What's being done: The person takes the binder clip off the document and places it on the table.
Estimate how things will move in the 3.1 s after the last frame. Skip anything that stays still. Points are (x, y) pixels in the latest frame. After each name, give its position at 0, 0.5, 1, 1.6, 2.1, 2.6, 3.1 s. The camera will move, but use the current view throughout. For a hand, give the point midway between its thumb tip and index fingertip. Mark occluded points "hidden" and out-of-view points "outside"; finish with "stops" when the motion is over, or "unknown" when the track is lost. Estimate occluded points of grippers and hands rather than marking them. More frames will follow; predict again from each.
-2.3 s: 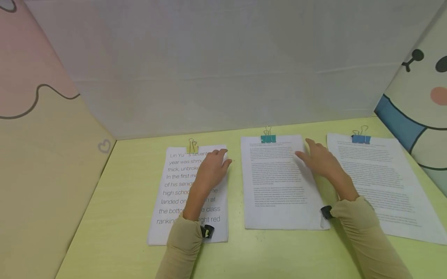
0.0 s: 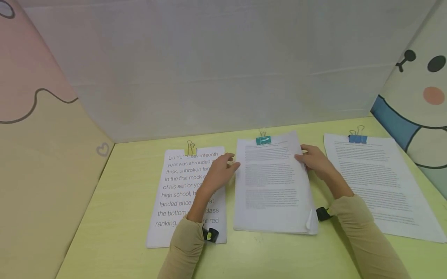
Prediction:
teal binder clip: (263, 140) (257, 141) (252, 142) (253, 142) (253, 140) (254, 139) (243, 126)
left hand: (236, 158) (234, 130) (245, 119) (252, 125) (250, 130) (252, 129) (241, 118)

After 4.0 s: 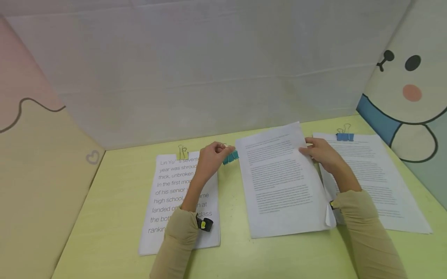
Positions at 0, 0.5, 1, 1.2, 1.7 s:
teal binder clip: (231, 157) (232, 167) (233, 174) stops
left hand: (229, 149) (232, 160) (233, 165) stops

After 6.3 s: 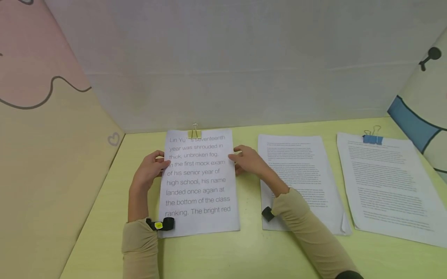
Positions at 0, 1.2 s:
yellow binder clip: (195, 133) (201, 140)
large-print document: (199, 180) (210, 185)
left hand: (169, 159) (171, 142)

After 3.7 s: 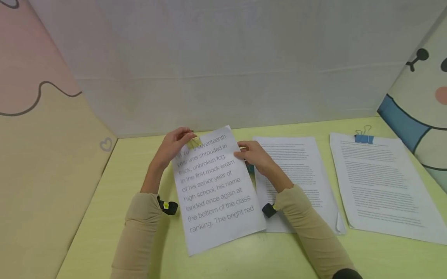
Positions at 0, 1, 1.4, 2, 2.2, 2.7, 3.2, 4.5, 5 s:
yellow binder clip: (193, 142) (160, 144) (156, 154) (158, 160) (159, 161) (161, 163) (161, 165) (163, 167) (166, 165)
large-print document: (214, 188) (213, 187) (209, 188) (208, 190) (208, 190) (207, 190) (207, 192) stops
left hand: (193, 133) (157, 135) (153, 145) (156, 150) (157, 151) (158, 153) (159, 156) (162, 157) (158, 155)
right hand: (231, 149) (232, 150) (228, 152) (226, 155) (226, 155) (225, 157) (224, 159) (226, 160) (234, 151)

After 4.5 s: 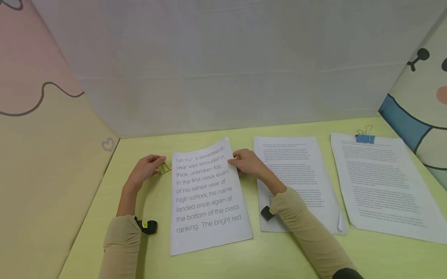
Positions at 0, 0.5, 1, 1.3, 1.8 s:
left hand: (163, 157) (159, 156) (170, 141) (184, 135) (208, 130)
right hand: (227, 161) (236, 151) (255, 144) (272, 140) (302, 137)

